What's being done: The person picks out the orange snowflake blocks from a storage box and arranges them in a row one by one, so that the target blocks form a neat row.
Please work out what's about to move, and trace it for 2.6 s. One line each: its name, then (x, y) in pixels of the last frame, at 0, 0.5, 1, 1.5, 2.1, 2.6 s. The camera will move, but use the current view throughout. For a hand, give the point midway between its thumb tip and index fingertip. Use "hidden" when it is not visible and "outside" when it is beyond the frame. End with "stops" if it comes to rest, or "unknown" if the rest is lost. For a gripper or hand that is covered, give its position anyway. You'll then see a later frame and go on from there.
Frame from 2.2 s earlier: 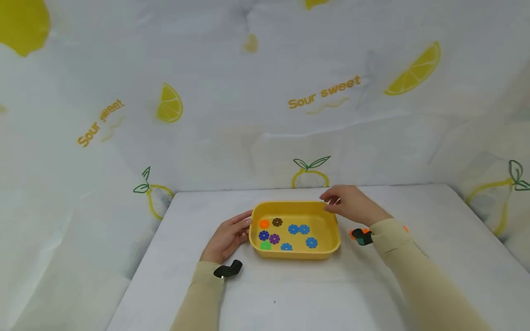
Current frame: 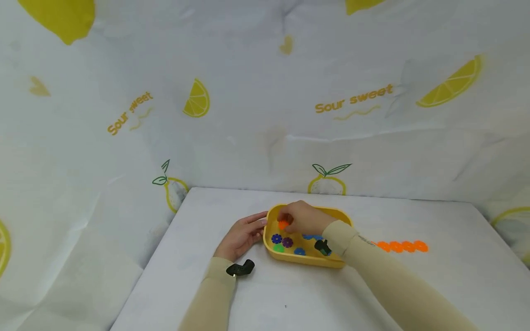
orange snowflake block: (283, 224) (308, 219) (360, 219) (402, 227) (425, 235) (437, 239)
right hand: (287, 228) (315, 223) (367, 222) (409, 230) (433, 239) (447, 242)

